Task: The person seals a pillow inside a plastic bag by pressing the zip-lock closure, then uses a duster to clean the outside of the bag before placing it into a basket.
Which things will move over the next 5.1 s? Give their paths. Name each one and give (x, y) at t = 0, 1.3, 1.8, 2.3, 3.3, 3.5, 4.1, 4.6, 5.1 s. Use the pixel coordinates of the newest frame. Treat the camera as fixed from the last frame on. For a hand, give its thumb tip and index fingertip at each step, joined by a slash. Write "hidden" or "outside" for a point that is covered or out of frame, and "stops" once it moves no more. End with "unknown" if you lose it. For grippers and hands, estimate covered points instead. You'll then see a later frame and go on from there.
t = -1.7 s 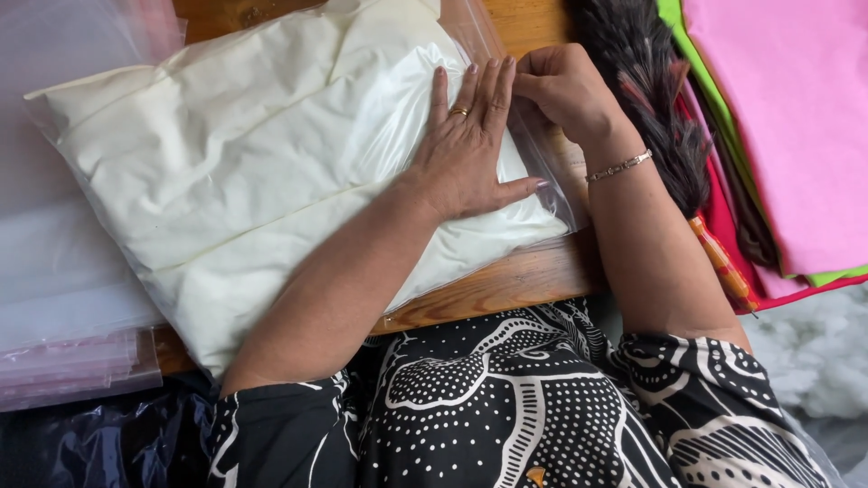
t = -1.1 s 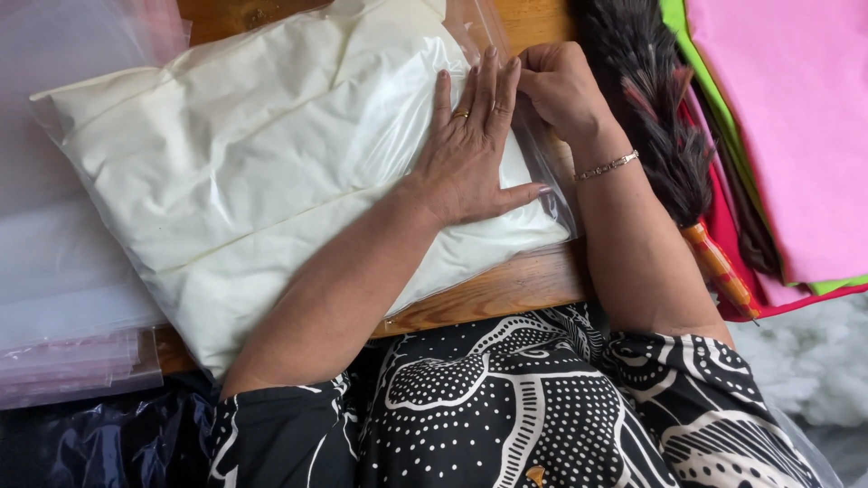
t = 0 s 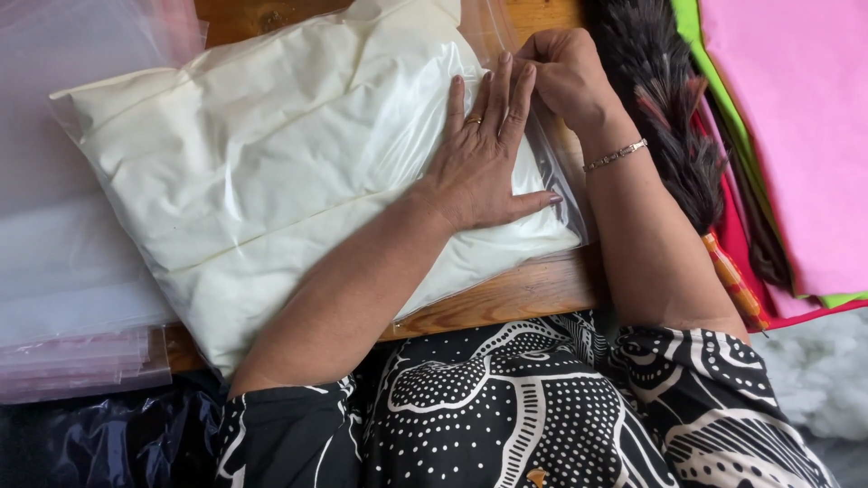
left hand: (560, 201)/(530, 71) (559, 201)/(526, 80) (555, 204)/(523, 94) (564, 210)/(522, 91) (546, 210)/(530, 109) (559, 212)/(530, 109) (555, 175)/(536, 116) (553, 161)/(530, 102) (550, 155)/(524, 94)
right hand: (513, 67)/(522, 77) (522, 110)/(544, 127) (537, 156)/(549, 168) (567, 223)/(575, 225) (549, 164)/(526, 132) (555, 191)/(538, 155) (593, 289)/(566, 241) (579, 224)/(599, 258) (577, 230)/(590, 248)

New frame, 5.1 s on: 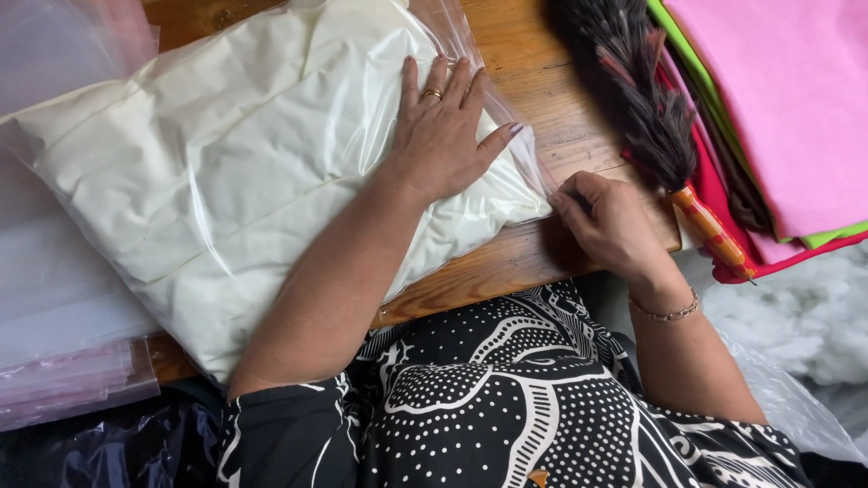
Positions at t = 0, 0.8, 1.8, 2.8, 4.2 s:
left hand: (517, 124)/(485, 67) (508, 131)/(494, 64) (526, 146)/(500, 41) (482, 168)/(462, 110) (450, 69)/(445, 66)
right hand: (553, 198)/(568, 214) (527, 171)/(549, 186) (496, 102)/(513, 122) (488, 111)/(499, 111) (490, 118)/(501, 123)

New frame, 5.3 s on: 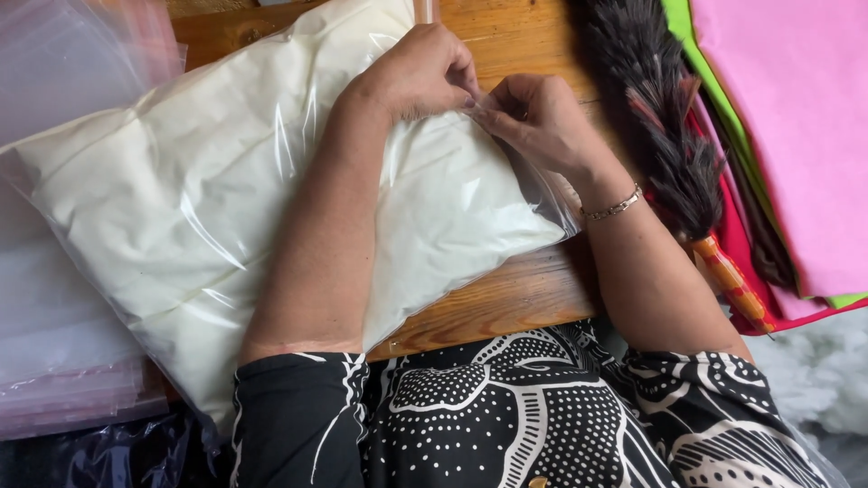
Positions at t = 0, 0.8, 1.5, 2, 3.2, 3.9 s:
right hand: (478, 115)/(494, 118) (468, 102)/(481, 104) (486, 110)/(503, 120) (504, 129)/(526, 143) (527, 157)/(563, 169) (528, 178)/(567, 200)

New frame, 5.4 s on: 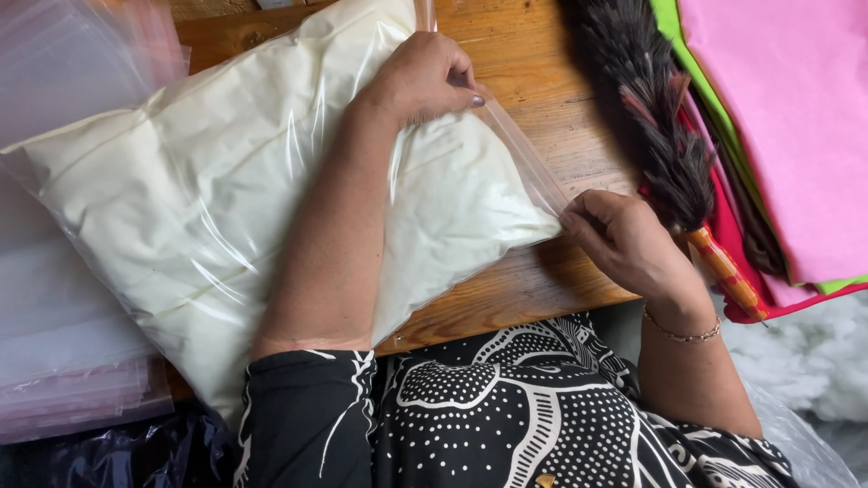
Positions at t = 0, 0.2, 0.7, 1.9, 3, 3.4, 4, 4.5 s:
cream pillow in clear zip-lock bag: (285, 197) (283, 195) (284, 196) (291, 199) (300, 197) (311, 196) (337, 218) (341, 214)
left hand: (479, 103)/(469, 102) (480, 102)/(473, 101) (480, 97)/(475, 98) (486, 109)/(482, 103) (472, 103)/(474, 108) (455, 96)/(477, 109) (500, 110)/(494, 104) (517, 58)/(467, 14)
right hand: (562, 218)/(576, 236) (565, 223)/(595, 241) (520, 147)/(527, 148) (544, 223)/(586, 246) (564, 234)/(593, 258) (497, 123)/(533, 143) (535, 195)/(562, 211) (513, 135)/(546, 147)

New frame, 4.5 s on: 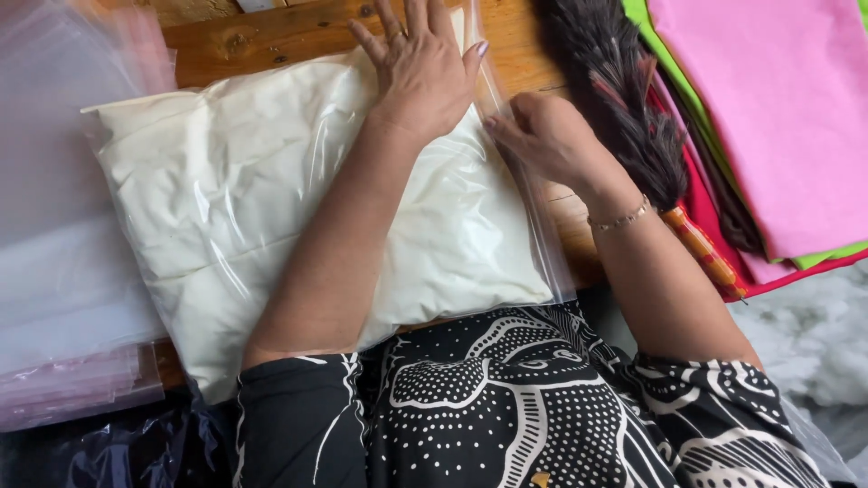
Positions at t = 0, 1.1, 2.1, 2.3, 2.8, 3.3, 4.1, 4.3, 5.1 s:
cream pillow in clear zip-lock bag: (323, 201) (341, 187) (394, 157) (402, 149) (408, 150) (417, 156) (421, 172) (421, 170) (412, 169)
dark feather duster with orange handle: (636, 133) (636, 133) (633, 83) (455, 149) (466, 160) (453, 185) (638, 83) (622, 93) (669, 58)
left hand: (486, 43)/(438, 3) (422, 83)/(401, 27) (451, 144)/(412, 79) (453, 144)/(412, 92) (424, 146)/(375, 85) (467, 160)/(436, 102) (481, 153)/(428, 107) (528, 205)/(454, 101) (440, 264)/(470, 195)
right hand: (488, 120)/(520, 130) (518, 57)/(521, 64) (652, 153)/(645, 73) (540, 205)/(511, 142) (544, 210)/(513, 166) (545, 191)/(513, 164) (674, 106)/(675, 86) (662, 123)/(661, 101) (688, 85)/(690, 69)

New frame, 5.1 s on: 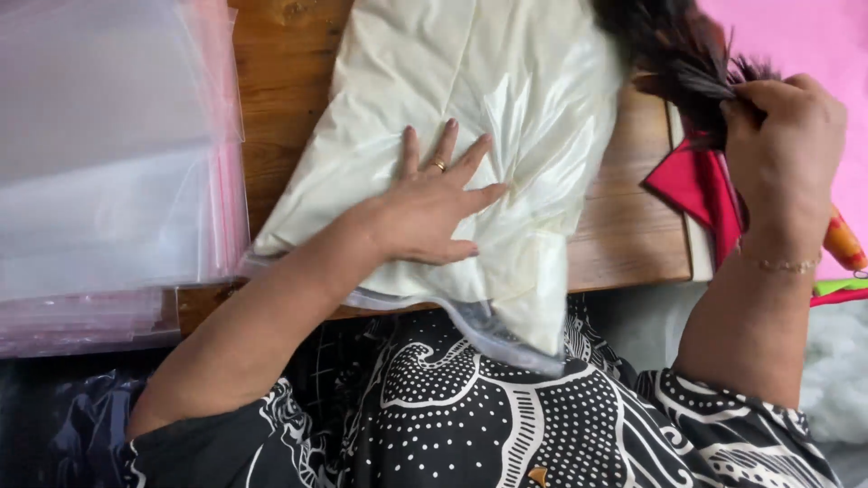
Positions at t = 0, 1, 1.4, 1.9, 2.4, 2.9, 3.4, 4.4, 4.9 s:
cream pillow in clear zip-lock bag: (454, 156) (469, 151) (467, 150) (461, 139) (460, 140) (462, 139) stops
dark feather duster with orange handle: (712, 81) (714, 107) (580, 120) (542, 92) (611, 115) (610, 126) (514, 178) (513, 149) (531, 146)
left hand: (470, 251)/(506, 188) (501, 188)/(484, 118) (500, 173)/(451, 115) (505, 217)/(461, 85) (505, 186)/(483, 82) (504, 177)/(448, 65) (490, 182)/(440, 53) (513, 186)/(476, 110) (490, 158)/(462, 147)
right hand: (726, 110)/(730, 95) (716, 136)/(708, 117) (629, 166)/(616, 142) (575, 138)/(560, 130) (636, 170)/(628, 151) (645, 189)/(635, 161) (581, 223)/(563, 195) (577, 193)/(564, 170) (589, 190)/(579, 176)

